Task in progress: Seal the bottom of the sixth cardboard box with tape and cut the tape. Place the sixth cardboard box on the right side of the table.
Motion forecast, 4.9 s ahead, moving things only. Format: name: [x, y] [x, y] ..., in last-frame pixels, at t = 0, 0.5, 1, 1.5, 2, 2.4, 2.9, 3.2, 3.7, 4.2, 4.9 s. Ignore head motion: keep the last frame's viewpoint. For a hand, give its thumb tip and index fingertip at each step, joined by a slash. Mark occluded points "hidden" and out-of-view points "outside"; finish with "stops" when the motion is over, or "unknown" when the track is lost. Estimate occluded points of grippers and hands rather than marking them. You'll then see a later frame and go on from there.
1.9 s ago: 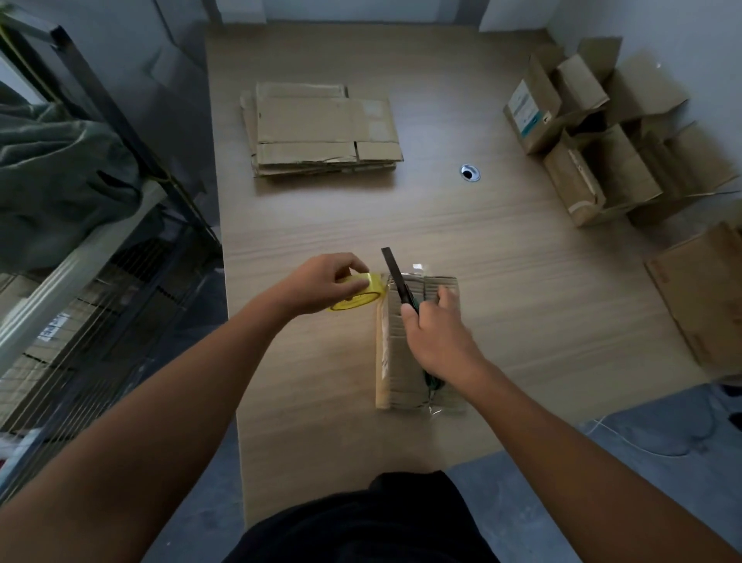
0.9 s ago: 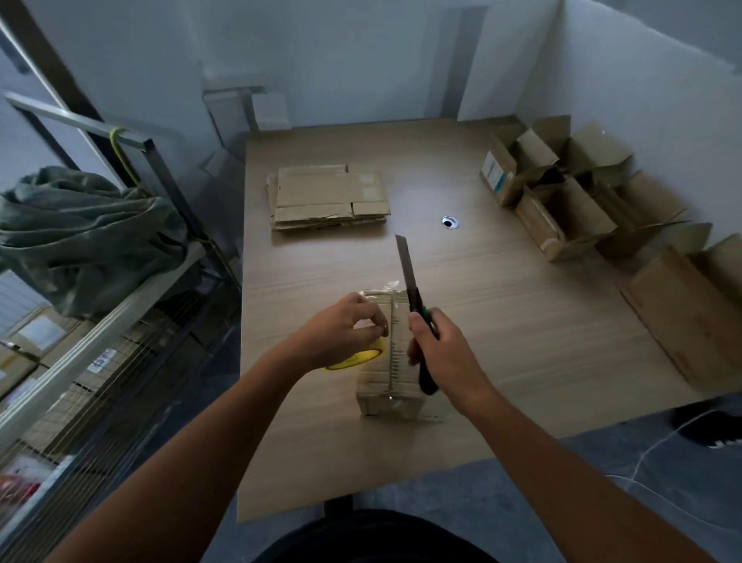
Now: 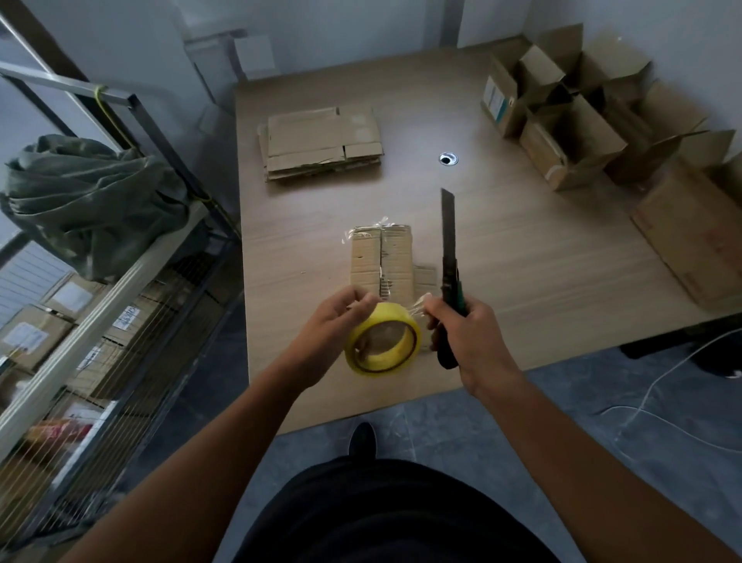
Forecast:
yellow tape roll: [383, 339] [314, 310] [332, 317] [332, 322] [296, 361] [269, 390] [266, 395] [268, 400] stops
green-handled utility knife: [450, 282] [443, 286] [428, 276] [379, 329] [376, 332] [337, 374] [330, 364] [339, 367] stops
cardboard box with handwritten label: [383, 279] [383, 279] [383, 279] [383, 279] [383, 279] [383, 279] [383, 279] [383, 279] [385, 266] [400, 267] [404, 267]
left hand: [377, 300]/[375, 312] [347, 295]/[339, 292] [364, 296]/[355, 300] [346, 306]/[344, 303] [304, 345]/[301, 341] [293, 416]/[304, 394] [304, 402]/[305, 376] [312, 364]/[300, 339] [392, 288]/[363, 261] [383, 231]/[381, 215] [355, 220]/[381, 234]
right hand: [427, 297]/[427, 312] [427, 298]/[424, 314] [417, 281]/[426, 293] [367, 317]/[385, 334] [369, 337]/[388, 346] [334, 388]/[346, 376] [339, 379]/[345, 353] [343, 356]/[347, 328] [404, 286]/[417, 254] [393, 300]/[398, 263] [429, 274]/[430, 256]

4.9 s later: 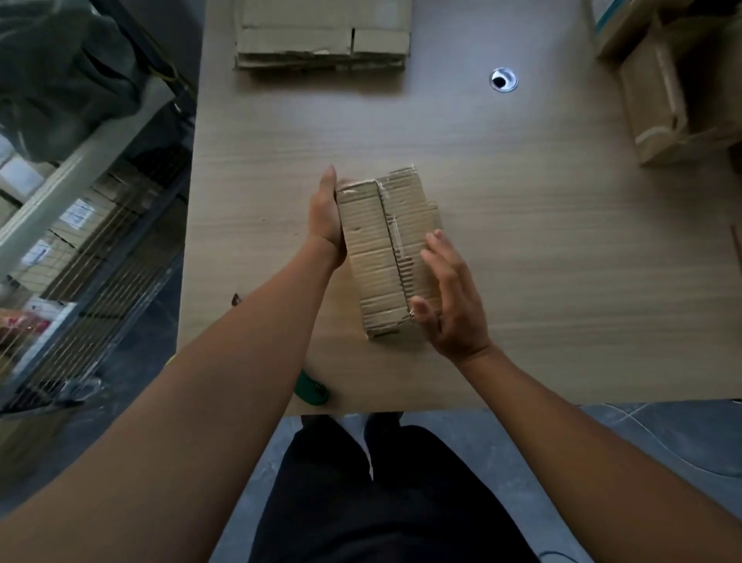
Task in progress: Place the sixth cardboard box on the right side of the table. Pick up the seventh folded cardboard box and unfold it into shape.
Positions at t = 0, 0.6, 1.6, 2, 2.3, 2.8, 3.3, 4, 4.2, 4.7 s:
cardboard box with handwritten label: [388, 252] [396, 244] [391, 279] [395, 284] [403, 273] [417, 259] [429, 257] [681, 219] [677, 226] [725, 213]
left hand: [335, 166]/[368, 195] [336, 229]/[374, 249] [353, 288]/[329, 263] [348, 317]/[332, 274] [354, 318]/[360, 279] [374, 330]/[342, 259] [375, 290]/[369, 279] [738, 220]/[703, 213] outside/[691, 174] [410, 39]/[383, 18]
right hand: [414, 285]/[427, 249] [440, 221]/[412, 230] [441, 286]/[434, 278] [459, 330]/[454, 264] [422, 292]/[419, 241] [387, 236]/[417, 189] [430, 222]/[446, 168] outside outside [468, 40]/[478, 8]

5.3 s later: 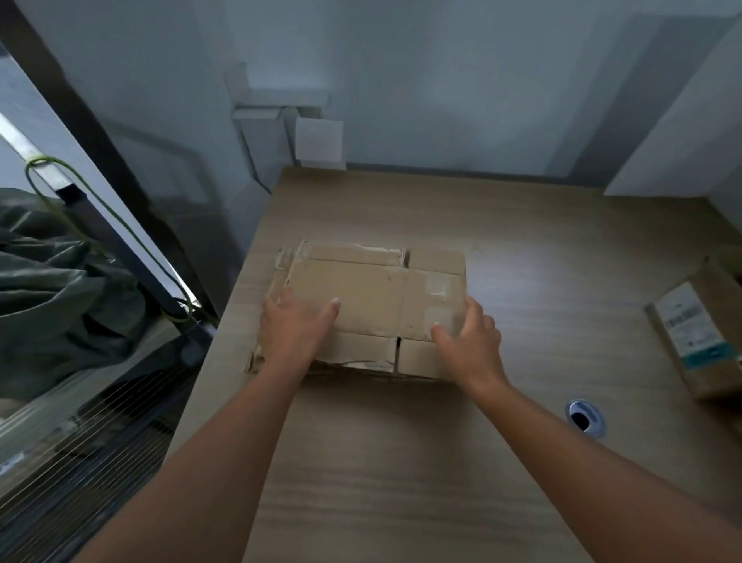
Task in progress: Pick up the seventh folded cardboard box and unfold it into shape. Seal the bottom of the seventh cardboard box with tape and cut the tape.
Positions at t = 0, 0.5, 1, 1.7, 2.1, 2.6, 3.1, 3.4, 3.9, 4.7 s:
brown cardboard box with old tape marks: [373, 306] [388, 331] outside hidden outside outside outside outside outside outside
left hand: [335, 300]/[284, 289] [341, 325]/[284, 316] outside unknown
right hand: [433, 323]/[466, 296] [468, 356]/[474, 339] outside unknown

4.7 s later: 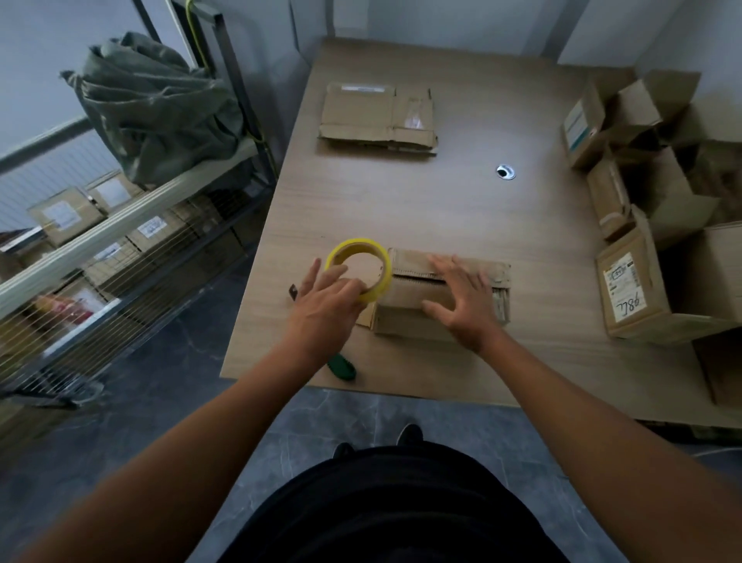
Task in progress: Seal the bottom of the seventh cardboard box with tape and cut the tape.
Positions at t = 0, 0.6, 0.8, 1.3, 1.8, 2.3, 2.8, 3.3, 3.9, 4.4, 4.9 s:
yellow tape roll: [358, 270] [406, 261] [410, 266] [421, 262] [420, 261] [420, 261] [421, 248] [377, 251] [348, 270] [347, 273] [349, 277]
green-handled utility knife: [332, 355] [332, 355] [332, 355] [332, 355] [332, 355] [332, 355] [332, 355] [332, 355] [332, 355] [319, 332] [391, 366]
brown cardboard box with old tape marks: [441, 294] [458, 294] [461, 293] [464, 292] [463, 289] [473, 287] [450, 287] [431, 285] [427, 284] [434, 285] [438, 287]
left hand: [361, 305]/[359, 296] [416, 294]/[414, 268] [429, 299]/[412, 282] [436, 295]/[414, 284] [435, 294]/[412, 285] [436, 289]/[417, 280] [450, 248]/[441, 239] [399, 250]/[386, 241] [392, 259]/[394, 232] [391, 258]/[393, 241] [391, 260]/[393, 243]
right hand: [423, 302]/[430, 257] [439, 277]/[442, 279] [448, 281]/[448, 283] [520, 291]/[523, 297] [507, 285]/[502, 297] [470, 272]/[468, 247] [467, 265]/[471, 246] [456, 265]/[464, 243] [446, 266]/[473, 238] [318, 363]/[332, 341] [380, 368]/[380, 383]

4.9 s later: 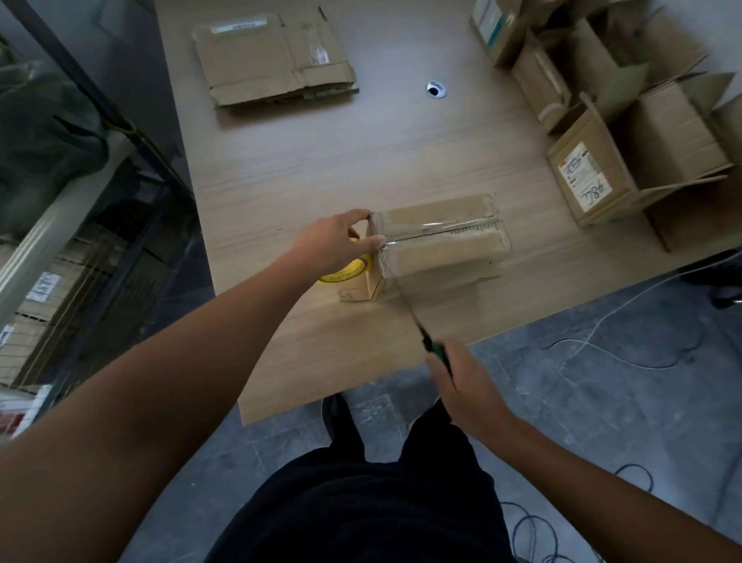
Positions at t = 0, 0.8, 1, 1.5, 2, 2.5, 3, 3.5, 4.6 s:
yellow tape roll: [342, 268] [318, 315] [317, 308] [320, 274] [335, 328] [284, 352] [244, 371] [243, 376] [260, 373]
green-handled utility knife: [434, 346] [391, 291] [391, 294] [412, 250] [404, 263] [384, 332] [342, 334] [321, 329] [326, 324]
brown cardboard box with old tape marks: [436, 244] [420, 241] [420, 240] [416, 238] [412, 241] [402, 236] stops
left hand: [383, 234]/[372, 213] [350, 275]/[346, 276] [350, 272]/[345, 277] [336, 258]/[352, 257] [344, 300]/[352, 305] [290, 357]/[284, 361] [279, 377]/[283, 370] [291, 374]/[282, 343] [420, 257]/[402, 230]
right hand: [425, 353]/[429, 366] [381, 282]/[391, 310] [382, 288]/[399, 307] [379, 256]/[413, 260] [385, 290]/[412, 257] [384, 345]/[395, 339] [344, 347]/[356, 337] [326, 347]/[334, 327] [429, 243]/[429, 211]

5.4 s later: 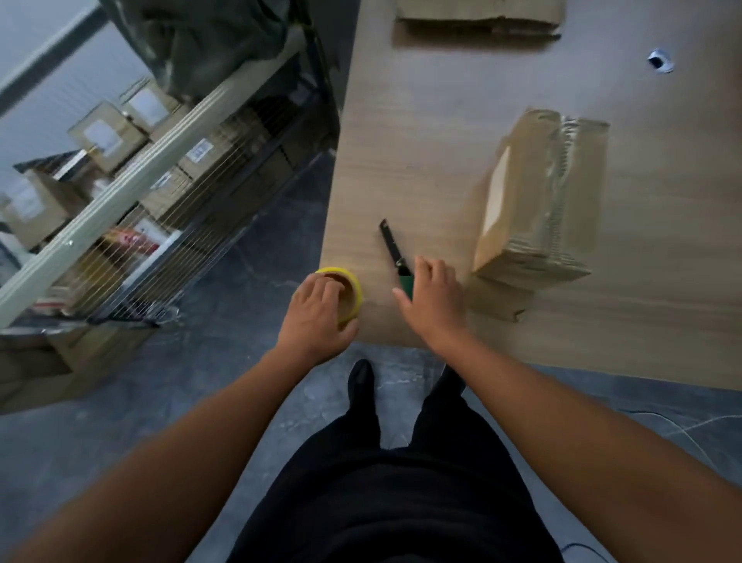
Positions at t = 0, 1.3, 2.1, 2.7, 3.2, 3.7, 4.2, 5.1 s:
yellow tape roll: [335, 295] [480, 189] [515, 111] [505, 118] [464, 127] [474, 127] [611, 260] [492, 246]
green-handled utility knife: [406, 277] [575, 180] [631, 135] [558, 140] [521, 169] [540, 142] [645, 220] [658, 228]
left hand: [355, 321]/[338, 295] [485, 227]/[471, 214] [548, 119]/[517, 118] [543, 119]/[512, 121] [486, 133]/[475, 129] [487, 116]/[491, 123] [583, 234]/[594, 230] [533, 227]/[506, 222]
right hand: [397, 288]/[419, 263] [533, 190]/[534, 194] [601, 138]/[607, 144] [561, 126]/[557, 149] [516, 147]/[526, 171] [540, 126]/[536, 153] [600, 237]/[598, 243] [629, 240]/[626, 258]

